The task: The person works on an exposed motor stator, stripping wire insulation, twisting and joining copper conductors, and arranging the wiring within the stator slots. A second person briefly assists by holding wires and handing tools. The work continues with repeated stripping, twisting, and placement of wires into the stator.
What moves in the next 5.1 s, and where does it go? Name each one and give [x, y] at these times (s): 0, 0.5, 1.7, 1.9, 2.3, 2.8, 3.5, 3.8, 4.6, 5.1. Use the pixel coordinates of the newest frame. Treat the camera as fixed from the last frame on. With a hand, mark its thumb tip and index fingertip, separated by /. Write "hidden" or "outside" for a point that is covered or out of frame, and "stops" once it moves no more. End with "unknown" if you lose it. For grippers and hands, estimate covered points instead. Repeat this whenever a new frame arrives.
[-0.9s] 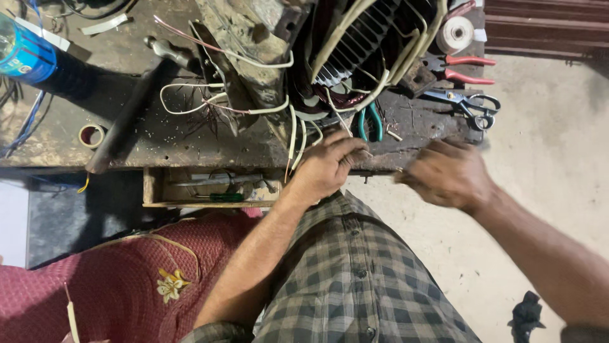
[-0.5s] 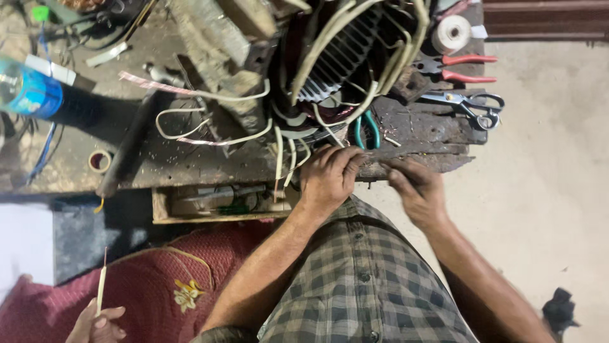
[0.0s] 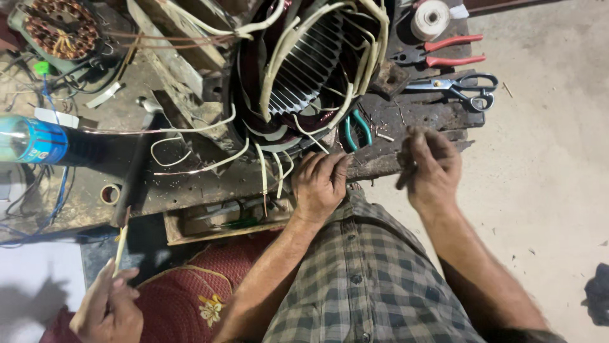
thin metal scraping blade: [404, 176] [445, 129] [406, 83] [410, 143] [365, 150] [383, 159] [417, 146] [434, 132] [436, 119] [410, 133]
white-sleeved copper stator lead wire: [314, 140] [316, 133] [324, 131] [328, 132] [331, 131] [330, 129] [337, 142] [339, 141] [350, 129] [344, 129]
left hand: [349, 158]/[343, 155] [343, 158]/[342, 156] [350, 154]/[353, 150] [357, 152]/[357, 145] [350, 153]/[358, 143] [349, 154]/[356, 141] [340, 171]/[349, 158] [343, 173]/[354, 161] [377, 150]/[375, 144] [368, 153]/[364, 144]
right hand: [404, 145]/[400, 137] [436, 111]/[431, 108] [424, 90]/[417, 80] [398, 126]/[386, 120] [373, 154]/[361, 145] [387, 155]/[375, 144] [423, 149]/[419, 142] [417, 155]/[412, 146] [438, 132]/[431, 121] [399, 146]/[388, 133]

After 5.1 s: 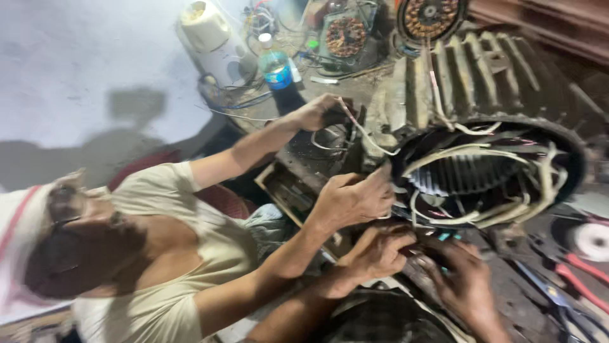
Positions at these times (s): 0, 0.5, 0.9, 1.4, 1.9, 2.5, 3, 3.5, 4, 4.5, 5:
thin metal scraping blade: [439, 257] [417, 252] hidden hidden hidden [483, 262] [468, 249] [313, 163] [163, 80] [190, 99] [204, 109]
white-sleeved copper stator lead wire: [400, 213] [395, 210] [383, 204] [384, 199] [384, 206] [384, 214] [384, 214] [384, 214] [384, 214] hidden hidden
left hand: [399, 243]/[402, 234] [397, 242]/[396, 239] [387, 238]/[386, 235] [383, 237]/[391, 230] [383, 238]/[389, 230] [352, 229]/[357, 207] [194, 179]/[162, 144] [470, 283]/[533, 281] [174, 73]/[181, 78] [200, 111]/[201, 113] [210, 107]/[207, 106]
right hand: [423, 260]/[425, 244] [416, 255]/[419, 243] [453, 266]/[459, 253] [466, 266]/[465, 263] [445, 264]/[444, 258] [470, 263]/[472, 259] [459, 258]/[463, 256] [465, 234]/[471, 224] [412, 238]/[420, 225] [332, 189]/[340, 176] [325, 184]/[335, 169]

